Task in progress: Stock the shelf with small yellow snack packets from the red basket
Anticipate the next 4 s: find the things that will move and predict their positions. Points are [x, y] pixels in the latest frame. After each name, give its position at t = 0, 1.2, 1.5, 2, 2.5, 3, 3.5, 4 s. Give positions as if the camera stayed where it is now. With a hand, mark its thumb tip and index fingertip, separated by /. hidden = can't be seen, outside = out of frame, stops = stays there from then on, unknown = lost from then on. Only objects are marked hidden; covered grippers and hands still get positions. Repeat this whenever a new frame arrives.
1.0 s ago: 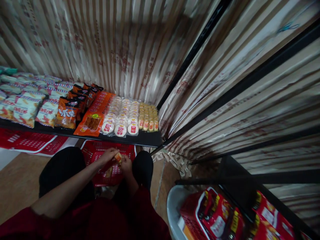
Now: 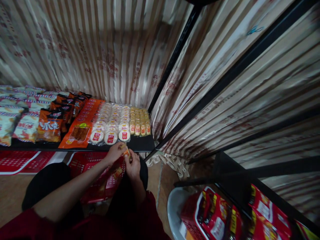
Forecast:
small yellow snack packet: [127, 153] [136, 136] [136, 133] [135, 132] stops
left hand: [126, 147]/[126, 148] [133, 142]/[136, 137] [133, 139]/[134, 134] [133, 138]/[133, 134] [130, 140]/[132, 134] [130, 140]/[131, 134] [134, 141]/[136, 140] [130, 149]/[133, 148]
right hand: [127, 156]/[129, 150] [136, 141]/[137, 138] [136, 139]/[136, 136] [135, 137]/[137, 134] [136, 136]/[136, 134] [136, 137]/[136, 133] [136, 140]/[137, 136] [133, 149]/[131, 143]

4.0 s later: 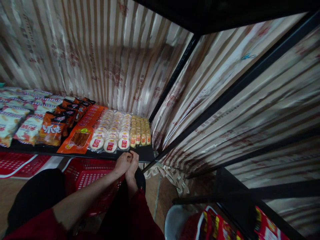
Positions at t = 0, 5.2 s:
left hand: [129, 158]/[132, 158] [92, 188]/[92, 187]
right hand: [131, 159]/[130, 152] [100, 190]/[97, 185]

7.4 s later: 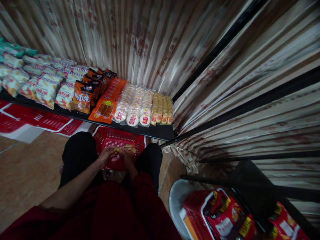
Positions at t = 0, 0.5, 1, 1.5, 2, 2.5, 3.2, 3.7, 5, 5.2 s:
small yellow snack packet: [115, 152] [116, 148] [116, 150] [116, 151] [116, 151] [123, 150] [140, 143] [151, 136] [163, 122] [163, 121]

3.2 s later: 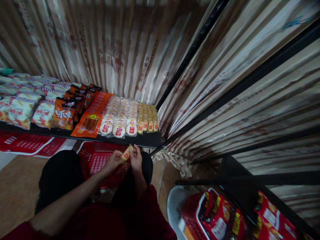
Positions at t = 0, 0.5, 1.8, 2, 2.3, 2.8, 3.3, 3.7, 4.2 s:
small yellow snack packet: [127, 153] [138, 145] [148, 130] [148, 129] stops
left hand: [125, 159]/[122, 156] [135, 152]/[133, 149] [141, 141]/[142, 132] [141, 140]/[142, 131] [142, 141]/[142, 132] [142, 142]/[142, 132] [142, 143]/[142, 132] [142, 143]/[144, 133] [143, 141]/[144, 131]
right hand: [131, 150]/[134, 146] [138, 146]/[142, 143] [147, 133]/[152, 130] [147, 131]/[152, 128] [146, 130]/[149, 127] [147, 130]/[148, 128] [148, 131]/[147, 129] [149, 131]/[148, 129] [152, 131]/[148, 129]

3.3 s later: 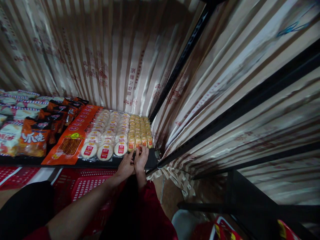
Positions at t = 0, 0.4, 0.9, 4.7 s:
left hand: [132, 166]/[133, 151] [132, 166]/[135, 151] [133, 162]/[135, 150] [99, 198]/[105, 189]
right hand: [139, 149]/[138, 146] [140, 149]/[139, 147] [143, 150]/[139, 147] [107, 181]/[105, 186]

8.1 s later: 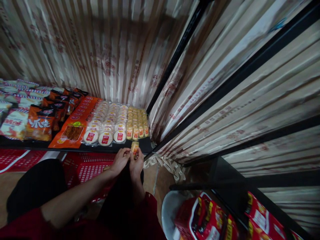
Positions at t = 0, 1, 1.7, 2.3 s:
small yellow snack packet: [134, 149] [143, 138] [142, 134] [142, 134]
left hand: [129, 153]/[131, 151] [138, 146]/[140, 141] stops

